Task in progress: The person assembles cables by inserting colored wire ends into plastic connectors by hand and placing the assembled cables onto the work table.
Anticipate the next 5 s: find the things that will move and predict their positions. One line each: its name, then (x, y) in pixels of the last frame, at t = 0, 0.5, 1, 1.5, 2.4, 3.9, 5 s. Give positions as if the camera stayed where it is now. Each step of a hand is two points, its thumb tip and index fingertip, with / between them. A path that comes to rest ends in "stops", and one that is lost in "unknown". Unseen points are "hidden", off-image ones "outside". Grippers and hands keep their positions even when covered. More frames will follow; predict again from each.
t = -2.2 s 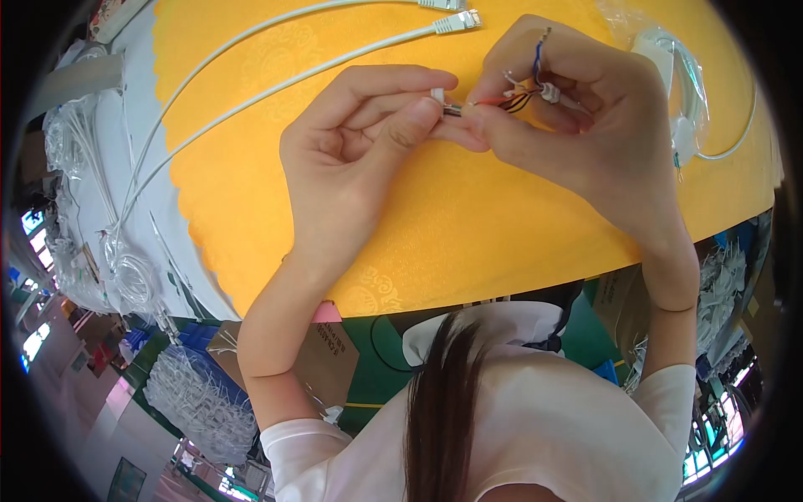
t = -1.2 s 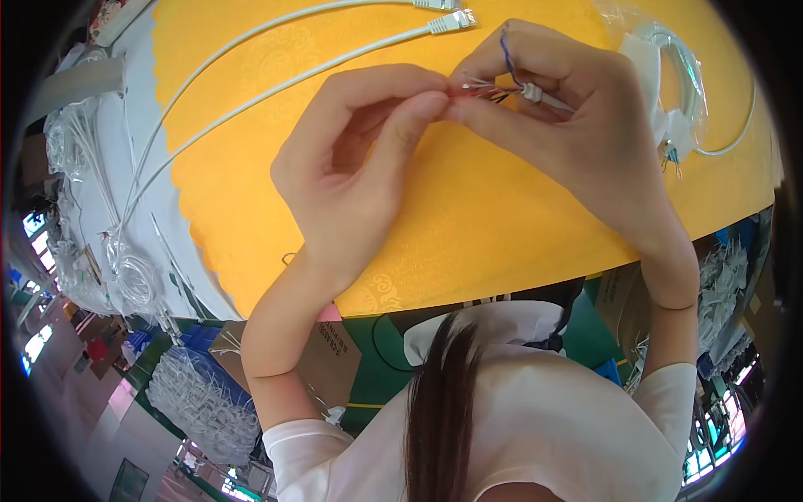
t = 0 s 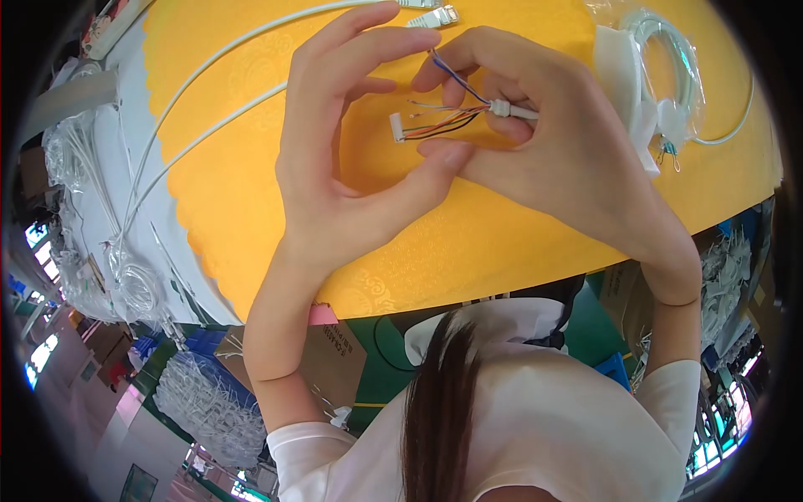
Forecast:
small white plastic connector: (397, 127) (397, 105) (406, 112) (416, 119) (405, 100) hidden (410, 100)
left hand: (453, 153)/(426, 28) (421, 118)/(389, 48) (394, 109)/(388, 83) (398, 110)/(409, 87) (399, 112)/(407, 79) (398, 98)/(383, 62) (399, 110)/(412, 78)
right hand: (437, 150)/(439, 83) (456, 116)/(447, 62) (451, 101)/(447, 66) (458, 97)/(455, 84) (473, 104)/(479, 98) (450, 100)/(459, 80) (474, 97)/(480, 73)

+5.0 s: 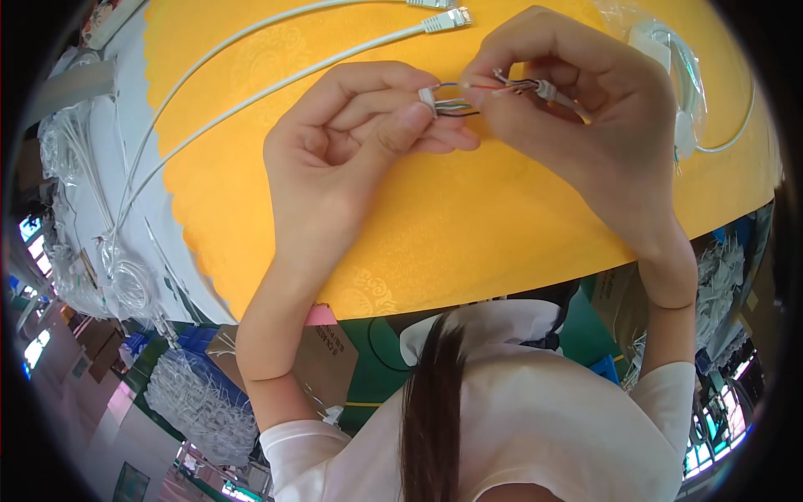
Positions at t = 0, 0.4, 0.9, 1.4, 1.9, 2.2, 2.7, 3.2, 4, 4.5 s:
small white plastic connector: (427, 100) (422, 97) (422, 93) hidden hidden hidden (416, 86) (421, 95) stops
left hand: (416, 110)/(429, 78) (414, 110)/(421, 74) (425, 107)/(421, 66) (417, 99)/(414, 66) (417, 112)/(430, 81) (419, 108)/(423, 83) (409, 109)/(403, 86) (416, 98)/(418, 64) (416, 112)/(427, 71) (418, 112)/(426, 74)
right hand: (495, 101)/(502, 79) (486, 124)/(493, 93) (473, 112)/(470, 94) (473, 105)/(472, 73) (461, 118)/(469, 37) (471, 131)/(483, 64) (487, 97)/(489, 66) (474, 100)/(472, 80) (488, 100)/(487, 79) (481, 111)/(485, 90)

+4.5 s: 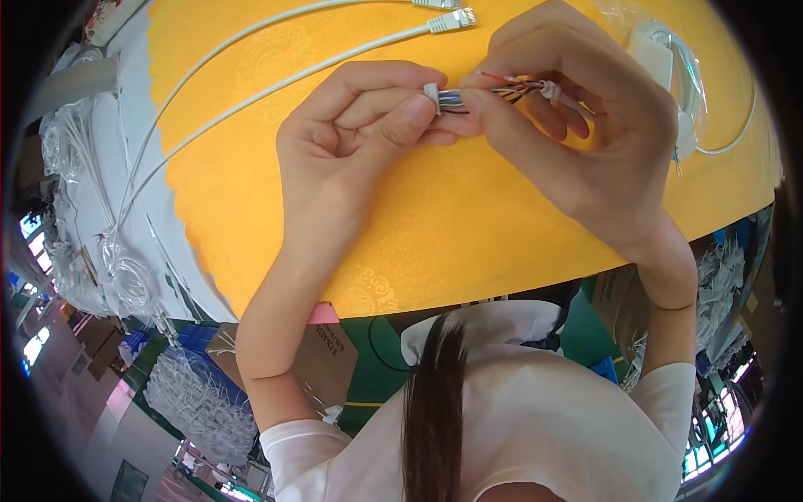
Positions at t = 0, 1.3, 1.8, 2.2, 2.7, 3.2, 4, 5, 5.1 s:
white coiled cable in clear bag: (676, 88) (671, 90) (673, 87) (673, 87) (673, 97) (676, 89) (675, 87) (680, 158) (683, 140)
left hand: (424, 112)/(431, 75) (415, 98)/(426, 73) (420, 107)/(433, 74) (426, 111)/(431, 87) (427, 89)/(429, 50) (419, 90)/(428, 60) (412, 104)/(423, 86) (408, 87)/(403, 104) (404, 101)/(392, 109)
right hand: (485, 112)/(489, 91) (474, 96)/(474, 81) (488, 104)/(490, 77) (479, 102)/(478, 66) (464, 104)/(459, 56) (487, 90)/(489, 63) (480, 107)/(492, 89) (502, 75)/(491, 65) (504, 73)/(483, 44)

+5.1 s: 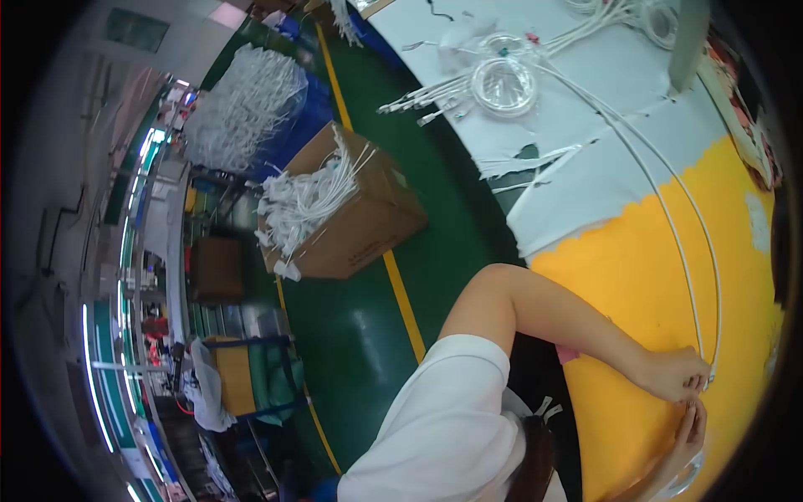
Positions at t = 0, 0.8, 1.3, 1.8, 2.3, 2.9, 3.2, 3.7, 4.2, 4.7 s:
white coiled cable in clear bag: (684, 474) outside (702, 379) (573, 134) (535, 38) (544, 39) stops
left hand: (693, 394)/(690, 389) outside/(657, 485) (673, 411)/(682, 392) (600, 187)/(575, 141) (556, 124)/(518, 84) (546, 117)/(518, 90) (544, 115)/(529, 89) (540, 114)/(535, 97) unknown

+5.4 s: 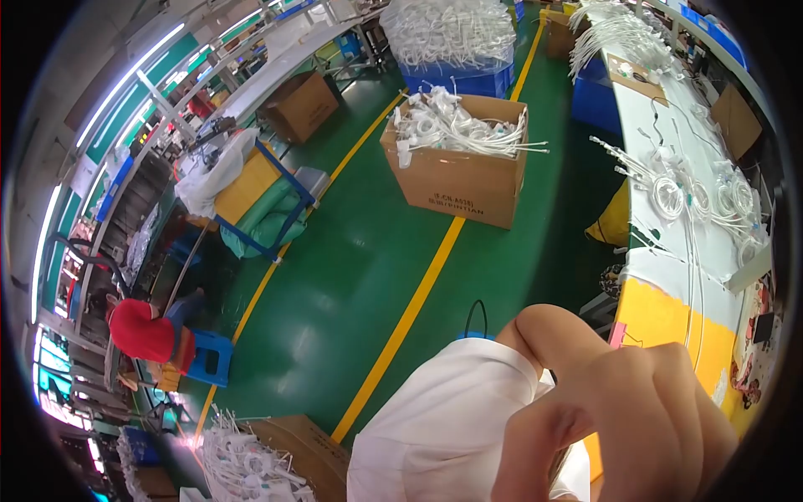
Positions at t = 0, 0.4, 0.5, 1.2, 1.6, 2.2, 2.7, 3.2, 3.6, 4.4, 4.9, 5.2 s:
right hand: (674, 398)/(675, 400) (670, 393)/(673, 393) (671, 392)/(674, 391) (671, 401)/(675, 398) (665, 413)/(668, 412) (667, 406)/(669, 406) (673, 393)/(674, 396) stops

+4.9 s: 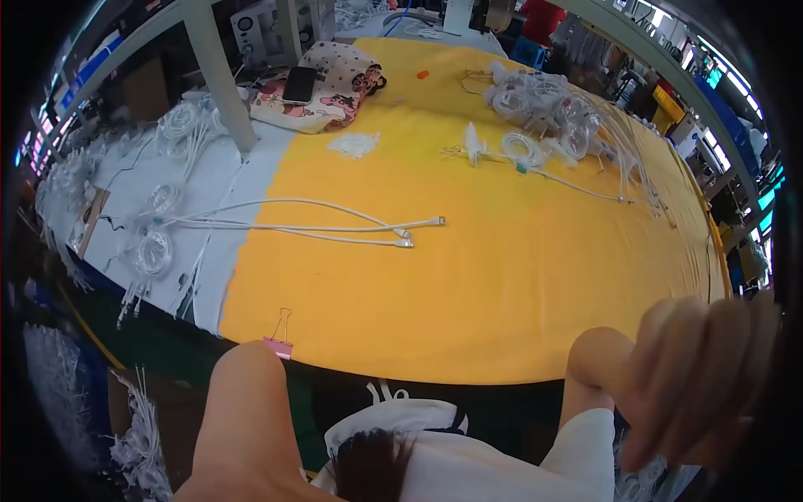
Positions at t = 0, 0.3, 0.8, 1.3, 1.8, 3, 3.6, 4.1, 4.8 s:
white coiled cable in clear bag: (522, 152) (522, 152) (522, 152) (507, 185) (385, 303) (272, 284) (288, 306) (396, 277) (366, 296)

